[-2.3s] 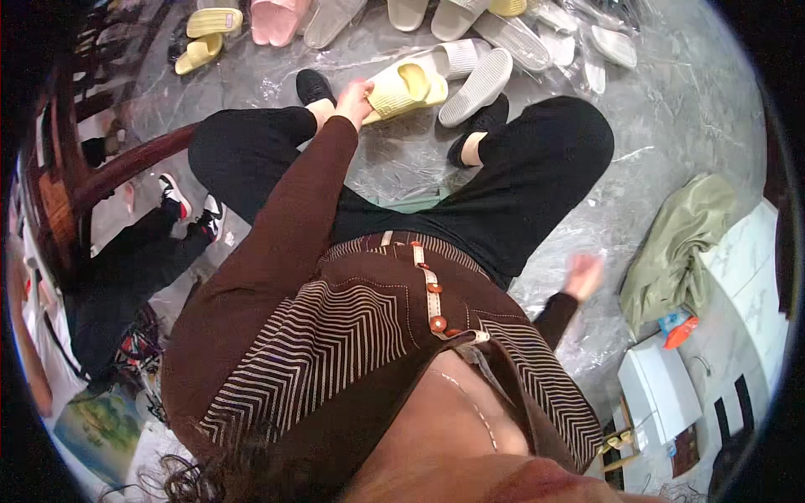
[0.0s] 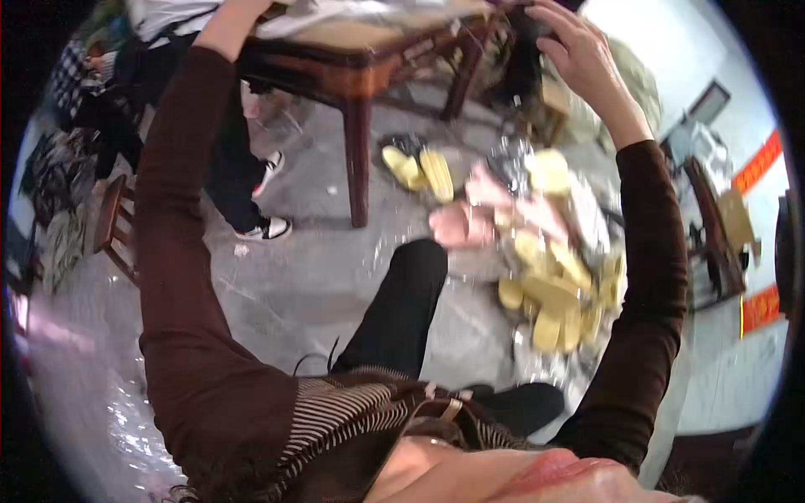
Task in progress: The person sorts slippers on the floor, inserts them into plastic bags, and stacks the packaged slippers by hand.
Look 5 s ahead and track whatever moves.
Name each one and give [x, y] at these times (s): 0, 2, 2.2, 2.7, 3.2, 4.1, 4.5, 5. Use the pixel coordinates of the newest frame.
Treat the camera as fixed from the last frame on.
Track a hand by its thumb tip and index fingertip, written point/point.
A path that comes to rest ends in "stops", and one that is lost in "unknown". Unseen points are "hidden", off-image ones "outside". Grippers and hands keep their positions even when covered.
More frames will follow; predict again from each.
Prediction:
yellow slipper: hidden [481, 322] [489, 332] [454, 366] [433, 371] stops
yellow slipper: hidden [485, 343] [486, 346] [458, 351] [447, 354] stops
clear plastic bag: hidden [494, 311] [499, 314] [485, 320] [475, 308] [482, 317] [477, 331] hidden
pink slipper: [543, 214] [543, 214] [543, 214] [543, 214] [543, 214] [488, 258] [469, 288] [469, 290]
pink slipper: hidden hidden hidden hidden [532, 210] [492, 282] [462, 312] [462, 315]
clear plastic bag: hidden hidden hidden hidden [536, 209] [490, 273] [465, 301] [464, 303]
yellow slipper: hidden hidden hidden hidden hidden [506, 321] [479, 350] [479, 350]
clear plastic bag: hidden hidden hidden [531, 250] [531, 250] [511, 310] [486, 340] [486, 340]

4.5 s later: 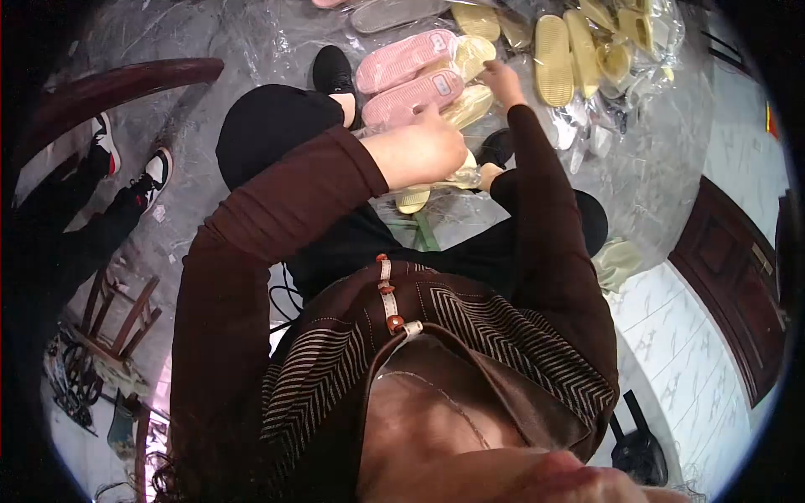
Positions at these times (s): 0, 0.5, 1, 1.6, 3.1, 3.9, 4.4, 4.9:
clear plastic bag: [447, 182] hidden hidden hidden [490, 177] [487, 197] [467, 208] [442, 182]
pink slipper: [405, 60] [409, 60] [460, 20] [462, 29] [474, 39] [412, 97] [405, 91] [405, 91]
pink slipper: [413, 98] [417, 101] [451, 58] [450, 70] hidden [415, 121] [389, 121] hidden
clear plastic bag: [409, 80] [409, 82] [452, 38] [450, 42] [494, 85] [485, 129] [456, 177] [440, 184]
yellow slipper: [470, 57] [470, 57] [470, 57] [470, 57] [470, 57] [470, 57] [474, 70] [460, 78]
clear plastic bag: [472, 82] [472, 82] [472, 82] [472, 82] [472, 82] [472, 82] [518, 90] [504, 327]
left hand: [437, 160]/[436, 158] [438, 174]/[434, 169] [439, 174]/[439, 167] [432, 188]/[438, 178] [481, 123]/[483, 110] [464, 164]/[465, 164] [462, 168]/[460, 169] [463, 128]/[483, 123]
right hand: [476, 72]/[483, 62] [449, 60]/[454, 58] [473, 26]/[477, 12] [412, 49]/[413, 47] [563, 52]/[568, 55] [507, 86]/[512, 83] [496, 85]/[500, 83] [482, 137]/[482, 133]

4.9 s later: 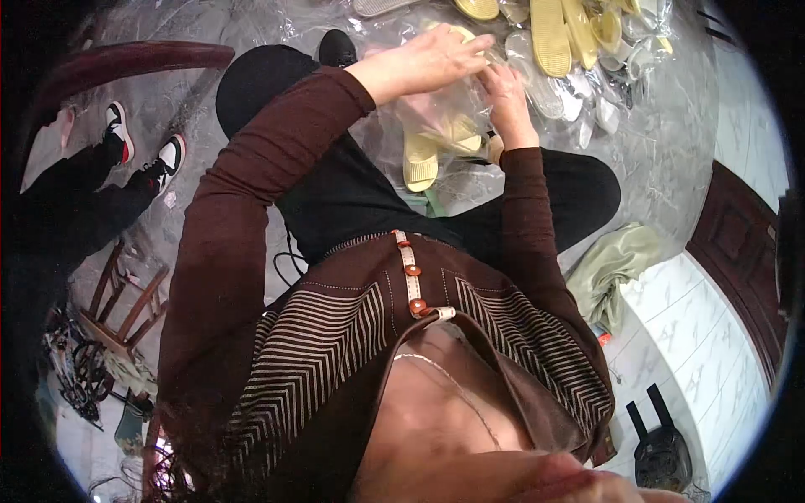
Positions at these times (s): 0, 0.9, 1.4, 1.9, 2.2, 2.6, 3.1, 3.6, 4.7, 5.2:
clear plastic bag: [440, 119] [469, 116] [532, 120] [528, 307] [523, 336] [490, 299] hidden hidden hidden hidden
pink slipper: [409, 69] [409, 69] [409, 69] [409, 69] [409, 69] [409, 69] [409, 69] [408, 66] [401, 54] outside
pink slipper: hidden hidden hidden [458, 65] [458, 65] [458, 65] [458, 65] [458, 65] [448, 37] outside
clear plastic bag: [434, 107] [457, 103] [532, 120] [528, 307] [523, 336] [490, 299] hidden hidden hidden hidden
yellow slipper: [453, 34] hidden hidden [505, 89] [505, 89] [505, 89] [505, 89] [505, 89] [490, 53] [566, 59]
yellow slipper: hidden hidden hidden [471, 113] [471, 113] [471, 113] [471, 113] [471, 113] [482, 84] [478, 122]
clear plastic bag: [472, 69] [487, 114] [517, 105] [521, 302] [517, 333] [483, 294] hidden hidden hidden hidden
left hand: [455, 66]/[474, 60] [478, 29]/[492, 10] [439, 5]/outside unknown
right hand: [479, 84]/[477, 79] [532, 68]/[528, 65] [569, 112]/[568, 101] unknown

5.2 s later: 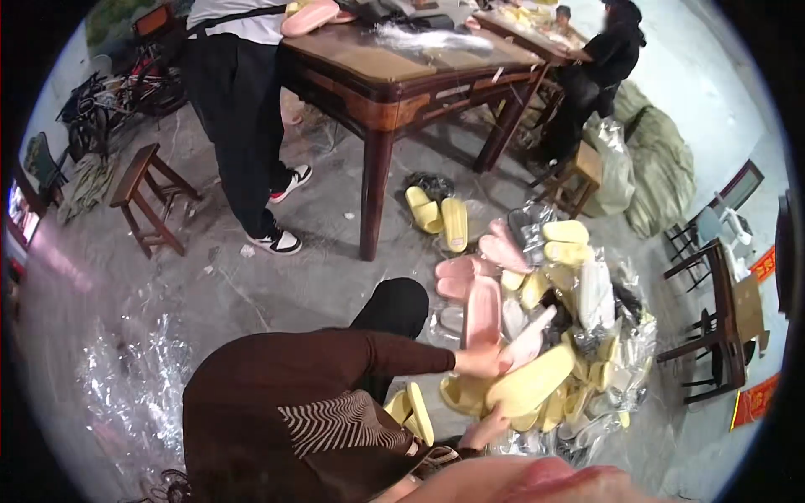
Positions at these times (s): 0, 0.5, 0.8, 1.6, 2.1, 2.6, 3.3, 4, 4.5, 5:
yellow slipper: [398, 409] [398, 409] [398, 409] [398, 409] [500, 392] [458, 413] [359, 104] hidden hidden hidden
yellow slipper: [420, 412] [420, 412] [420, 412] [429, 405] [506, 380] [523, 381] [414, 124] hidden hidden hidden
pink slipper: [482, 321] [420, 12] hidden hidden hidden hidden hidden hidden hidden hidden
pink slipper: [526, 340] [439, 12] hidden hidden hidden hidden hidden hidden hidden hidden
left hand: [506, 364]/[505, 361] outside [444, 164]/[446, 160] [495, 320]/[493, 318] [458, 396]/[485, 367] [507, 383]/[516, 371] [546, 251]/[587, 197] [459, 313]/[484, 301] [510, 208]/[522, 207] [423, 258]/[415, 257]
right hand: [507, 398]/[505, 396] [509, 113]/[513, 90] [470, 373]/[470, 371] [436, 416]/[428, 417] [503, 403]/[508, 399] [526, 435]/[526, 429] [512, 429]/[511, 423] [506, 422]/[503, 421] [470, 410]/[468, 411] [495, 389]/[499, 388]

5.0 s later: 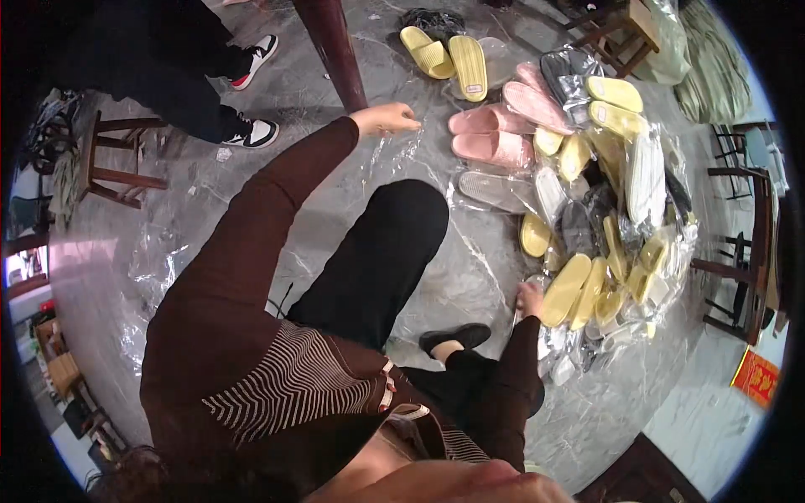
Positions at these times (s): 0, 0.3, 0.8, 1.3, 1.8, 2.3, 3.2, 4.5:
yellow slipper: [426, 52] [426, 52] [426, 52] [433, 53] [461, 108] [447, 237] [410, 294] [410, 294]
yellow slipper: [468, 67] [468, 67] [468, 67] [470, 66] [469, 136] [459, 267] hidden hidden
bagged pink slipper pair: [537, 101] [537, 101] [537, 101] [537, 101] [537, 140] [512, 212] [466, 245] [462, 281]
bagged pink slipper pair: [492, 136] [492, 136] [492, 136] [492, 136] [494, 195] [509, 285] [481, 321] [470, 325]
bagged yellow slipper pair: [562, 151] [562, 151] [557, 148] [556, 152] [565, 179] [550, 238] [524, 263] [516, 250]
gray slipper pair: [509, 192] [509, 192] [509, 192] [509, 192] [509, 192] [484, 227] [436, 287] [435, 261]
clear plastic bag: [518, 195] [518, 195] [518, 195] [518, 195] hidden hidden hidden [444, 276]
bagged black slipper pair: [433, 23] [433, 23] [433, 23] [452, 41] [481, 91] [455, 168] [442, 210] [442, 210]
left hand: [419, 123]/[411, 121] [454, 78]/[444, 78] [458, 30]/[440, 19] [464, 52]/[452, 46] [490, 126]/[484, 122] [460, 236]/[462, 239] [442, 210]/[438, 205] [437, 210]/[434, 211]
right hand: [522, 283]/[527, 280] [572, 196]/[588, 186] [552, 166]/[574, 154] [550, 166]/[571, 152] [555, 194]/[568, 173] [560, 273]/[562, 246] [456, 294]/[458, 292] [566, 366]/[563, 362]

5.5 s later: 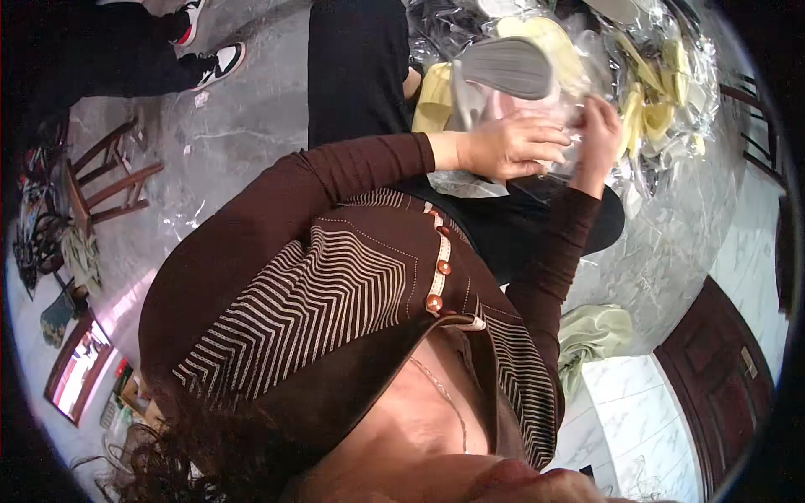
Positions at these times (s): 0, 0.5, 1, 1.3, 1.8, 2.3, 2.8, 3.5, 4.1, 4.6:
bagged pink slipper pair: [491, 98] [491, 98] [491, 98] [491, 98] [481, 108] [467, 102] stops
gray slipper pair: [503, 75] [584, 128] [576, 150] [568, 145] [526, 139] [526, 129] [526, 129] [526, 129] [526, 129] [510, 123]
clear plastic bag: [535, 113] [597, 156] [602, 179] [618, 190] [652, 220] [568, 347] [460, 350] [454, 300] hidden hidden
left hand: [543, 158]/[554, 151] [437, 54]/[433, 63] [550, 120]/[547, 95] [539, 126]/[543, 94] [519, 100]/[510, 83] [482, 109]/[480, 108] [467, 102]/[462, 100] [489, 80]/[485, 80] [461, 75]/[456, 80] [467, 98]/[464, 106]
right hand: [591, 101]/[588, 95] [672, 176]/[670, 172] [663, 208]/[662, 201] [665, 192]/[660, 188] [721, 235]/[722, 227] [557, 359]/[555, 359] [441, 350]/[437, 351] [446, 295]/[444, 292] [585, 326]/[584, 326] [547, 125]/[539, 126]

